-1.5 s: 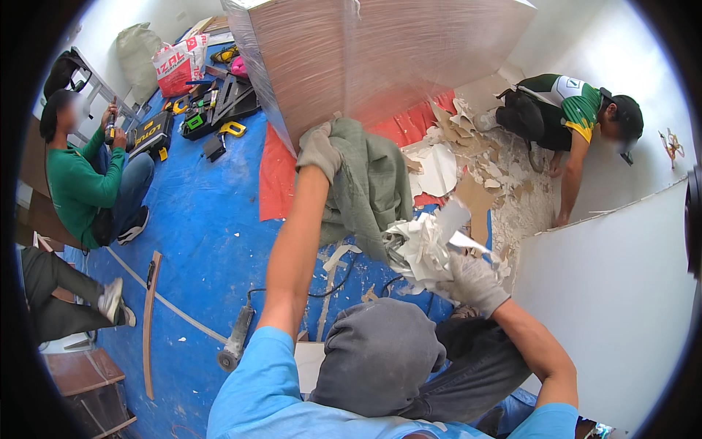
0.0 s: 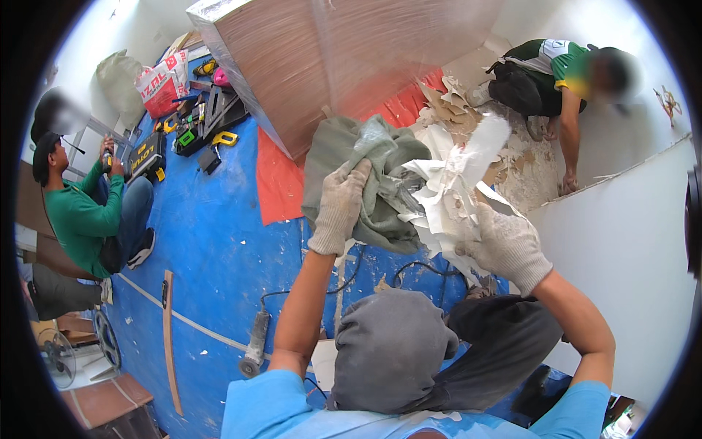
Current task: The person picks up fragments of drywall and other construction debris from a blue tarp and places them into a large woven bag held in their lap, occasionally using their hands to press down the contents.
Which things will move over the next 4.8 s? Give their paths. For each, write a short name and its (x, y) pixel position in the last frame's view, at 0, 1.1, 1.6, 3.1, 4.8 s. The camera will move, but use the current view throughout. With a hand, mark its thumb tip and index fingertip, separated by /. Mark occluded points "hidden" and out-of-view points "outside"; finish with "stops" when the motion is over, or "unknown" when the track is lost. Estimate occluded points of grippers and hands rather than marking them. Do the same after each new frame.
green woven sack: (367, 181) (374, 179) (367, 172) (356, 160) (356, 172)
bunch of torn white drywall paper: (455, 192) (453, 145) (427, 178) (359, 182) hidden
left hand: (358, 160)/(365, 159) (333, 147)/(353, 154) (349, 122)/(372, 131) (305, 176)/(313, 165) (323, 190)/(338, 183)
right hand: (468, 250)/(488, 219) (467, 193)/(480, 162) (433, 216)/(436, 203) (355, 150)/(362, 144) (345, 197)/(342, 189)

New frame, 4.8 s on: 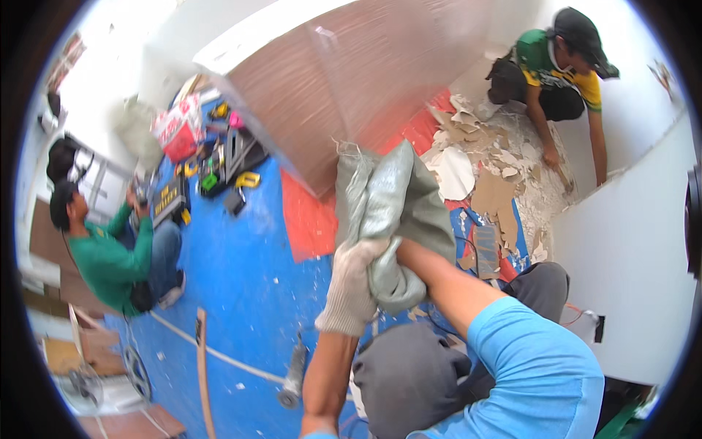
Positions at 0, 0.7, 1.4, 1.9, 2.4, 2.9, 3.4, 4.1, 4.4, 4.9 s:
green woven sack: (389, 214) (340, 187) (358, 172) (363, 171) (329, 186) (309, 199) (327, 180) (348, 184) (333, 191) (343, 177)
large white drywall piece: (453, 172) (453, 172) (453, 172) (451, 177) (429, 113) (327, 164) (341, 195) (341, 195) (341, 195) hidden
brown-backed drywall piece: (494, 198) (494, 198) (494, 198) (494, 198) (494, 198) hidden hidden (507, 212) (511, 200) (525, 156)
left hand: (361, 234)/(373, 225) (253, 175)/(258, 165) (287, 142)/(294, 143) (322, 141)/(329, 142) (289, 138)/(304, 142) (279, 135)/(291, 135) (255, 137)/(271, 133) (320, 181)/(332, 159) (302, 170)/(302, 166) (339, 78)/(338, 78)
right hand: (376, 230)/(372, 223) (485, 169)/(485, 165) (453, 173)/(476, 157) (461, 172)/(461, 167) (464, 110)/(459, 89) (336, 207)/(315, 202) (383, 167)/(372, 156) (479, 203)/(502, 191) (494, 197)/(502, 188) (533, 141)/(529, 126)

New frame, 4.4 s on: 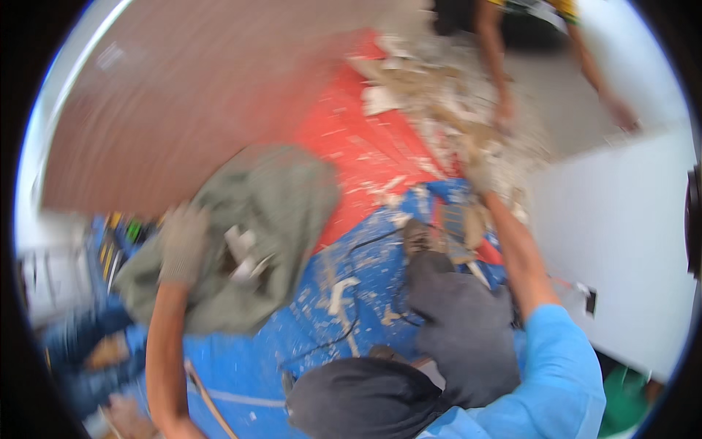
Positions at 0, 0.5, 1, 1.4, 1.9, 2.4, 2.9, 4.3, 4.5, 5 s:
green woven sack: (241, 236) (264, 197) (231, 225) (240, 213) (246, 236) (225, 205) (275, 222) (276, 223) (260, 229) (276, 221)
brown-backed drywall piece: (474, 165) (520, 162) (216, 279) (211, 249) (217, 270) hidden hidden hidden hidden hidden
drywall paper with blue lettering: (461, 228) (461, 228) (461, 228) (461, 228) (461, 228) (461, 228) (461, 228) (497, 197) (490, 190) (303, 87)
left hand: (194, 228)/(193, 219) (177, 94)/(183, 90) (107, 214)/(95, 192) (209, 311)/(195, 309) (238, 350)/(224, 346) (211, 358)/(199, 350) (184, 301)/(173, 283) (251, 293)/(216, 240) (260, 303)/(251, 258) (305, 296)/(290, 251)
right hand: (452, 163)/(460, 149) (533, 135)/(522, 103) (193, 250)/(194, 250) (193, 216)/(199, 204) (198, 232)/(198, 200) (238, 94)/(243, 96) (282, 205)/(283, 197) (514, 200)/(512, 193) (511, 204)/(505, 196) (430, 121)/(388, 28)

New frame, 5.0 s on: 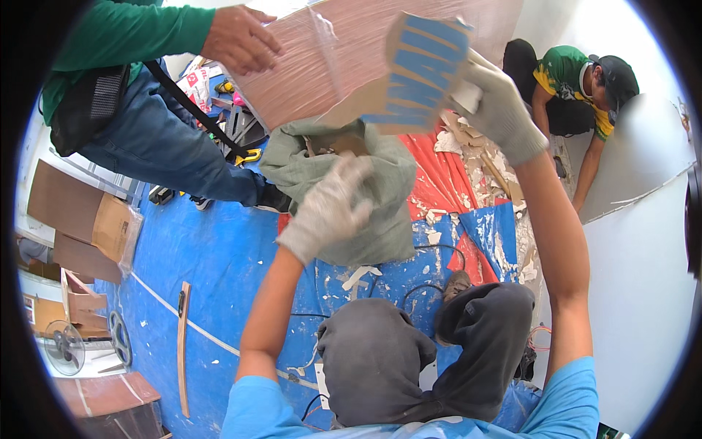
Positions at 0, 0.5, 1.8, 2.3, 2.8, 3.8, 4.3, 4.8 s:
green woven sack: (346, 187) (348, 185) (304, 236) (304, 236) (304, 236) (304, 236) (304, 236) (273, 215)
drywall paper with blue lettering: (415, 75) (348, 146) (328, 236) stops
bunch of brown and white drywall scraps: (463, 140) (463, 140) (463, 140) (454, 140) (475, 146) (466, 155) (461, 134) (347, 122)
left hand: (360, 204)/(367, 168) (346, 209)/(343, 206) (321, 50)/(328, 25) (421, 127)/(409, 102) (469, 145)/(462, 148) (457, 156)/(447, 149) (442, 164)/(436, 146) (336, 250)/(335, 256)
right hand: (449, 93)/(441, 64) (337, 114)/(328, 106) (486, 149)/(496, 148) (483, 139)/(493, 135) (488, 141)/(483, 144) (466, 160)/(472, 158) (486, 150)/(473, 152) (390, 102)/(369, 103)

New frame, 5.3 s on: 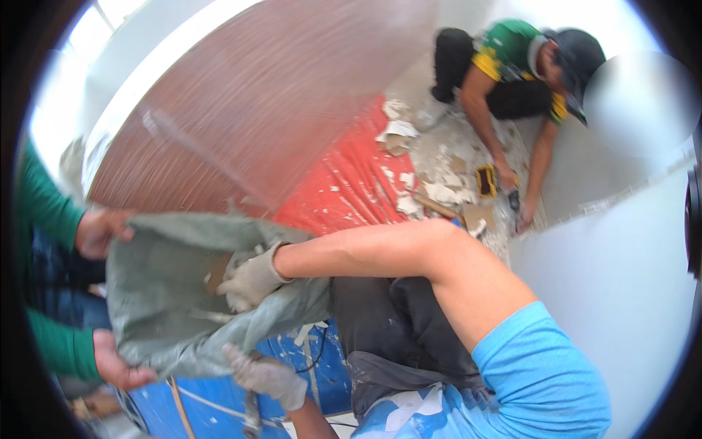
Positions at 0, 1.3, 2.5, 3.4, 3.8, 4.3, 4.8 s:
green woven sack: (208, 291) (325, 247) stops
handful of small drywall scraps: (396, 126) (403, 142) (418, 128) (172, 253) hidden hidden hidden
left hand: (235, 347)/(233, 336) (359, 52)/(350, 42) (331, 44)/(308, 32) (246, 276)/(241, 270) (336, 219)/(327, 195) (447, 206)/(442, 174) (447, 211)/(442, 188)
right hand: (244, 304)/(232, 291) (394, 125)/(402, 114) (413, 138)/(414, 129) (182, 266)/(186, 259) (321, 166)/(315, 149) (466, 219)/(476, 209) (485, 224)/(501, 222)

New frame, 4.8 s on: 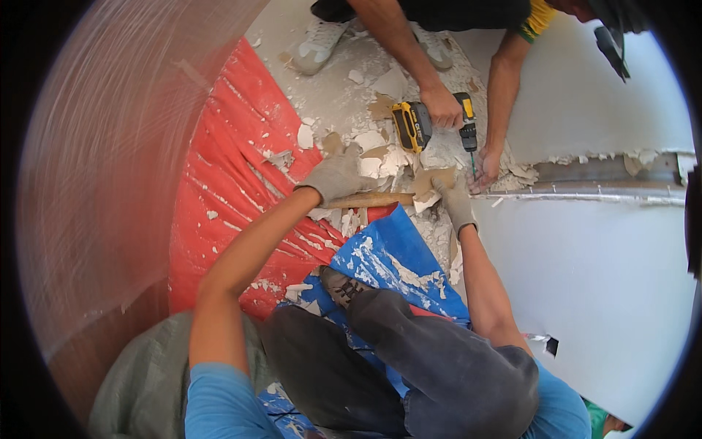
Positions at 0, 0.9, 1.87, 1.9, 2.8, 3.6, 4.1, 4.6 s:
wooden-handled hammer: (373, 200) (317, 242) (434, 219) (430, 212) (437, 266) (464, 277) hidden hidden
heap of crumbled drywall pieces: (378, 162) (371, 177) (345, 164) (344, 164) (336, 161) (344, 154) (345, 123) hidden
left hand: (370, 188)/(351, 150) (351, 188)/(332, 157) (321, 204)/(286, 165) (322, 205)/(286, 167) (317, 198)/(287, 176) (314, 156)/(274, 158) (334, 151)/(309, 143) unknown
right hand: (430, 182)/(450, 168) (325, 239)/(315, 223) (436, 220)/(441, 216) (424, 209)/(429, 206) (429, 270)/(426, 257) (375, 165)/(386, 152) (368, 156)/(349, 156) (174, 199)/(137, 196)

